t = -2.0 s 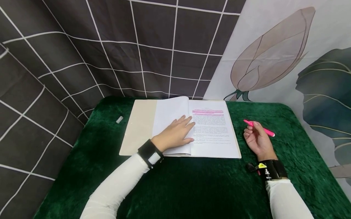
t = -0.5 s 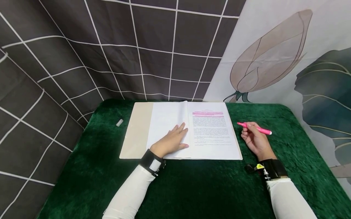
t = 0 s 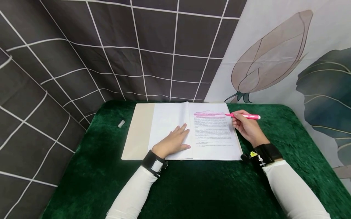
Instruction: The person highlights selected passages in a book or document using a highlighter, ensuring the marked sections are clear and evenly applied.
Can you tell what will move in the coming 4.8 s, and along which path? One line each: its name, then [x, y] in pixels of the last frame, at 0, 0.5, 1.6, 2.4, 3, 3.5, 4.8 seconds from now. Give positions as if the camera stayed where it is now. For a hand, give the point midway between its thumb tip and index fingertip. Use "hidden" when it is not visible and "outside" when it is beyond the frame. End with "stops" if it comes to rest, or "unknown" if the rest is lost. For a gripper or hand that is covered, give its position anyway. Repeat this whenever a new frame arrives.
pink highlighter: [243, 116] [221, 109] [206, 114] [204, 114] [204, 114] [205, 114] [208, 114]
right hand: [237, 114] [215, 109] [201, 115] [200, 116] [200, 116] [201, 116] [204, 117]

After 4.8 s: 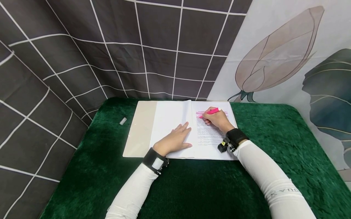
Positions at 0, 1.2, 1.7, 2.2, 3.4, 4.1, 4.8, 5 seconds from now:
pink highlighter: [211, 113] [213, 113] [214, 113] [215, 113] [218, 113] [219, 113] stops
right hand: [206, 116] [209, 116] [210, 116] [211, 116] [214, 115] [215, 116] stops

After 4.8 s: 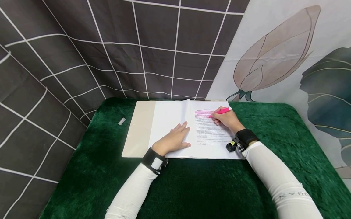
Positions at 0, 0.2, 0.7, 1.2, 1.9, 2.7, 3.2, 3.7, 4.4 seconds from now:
pink highlighter: [220, 113] [221, 112] [222, 112] [224, 113] [226, 113] [228, 113] [230, 113] [231, 113] [234, 113]
right hand: [215, 115] [216, 115] [218, 115] [219, 115] [221, 115] [224, 115] [225, 115] [226, 115] [228, 115]

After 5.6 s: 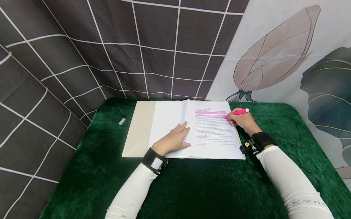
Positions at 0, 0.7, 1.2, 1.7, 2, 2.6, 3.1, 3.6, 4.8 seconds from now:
pink highlighter: [236, 113] [238, 113] [239, 113] [240, 114] [242, 114] [235, 108] [212, 109] [207, 111] [205, 113]
right hand: [231, 115] [232, 115] [234, 115] [234, 115] [236, 114] [227, 109] [207, 110] [202, 114] [201, 116]

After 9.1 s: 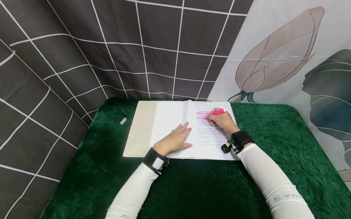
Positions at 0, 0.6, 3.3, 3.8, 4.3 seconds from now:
pink highlighter: [215, 114] [217, 114] [223, 114] stops
right hand: [211, 117] [212, 117] [218, 117] stops

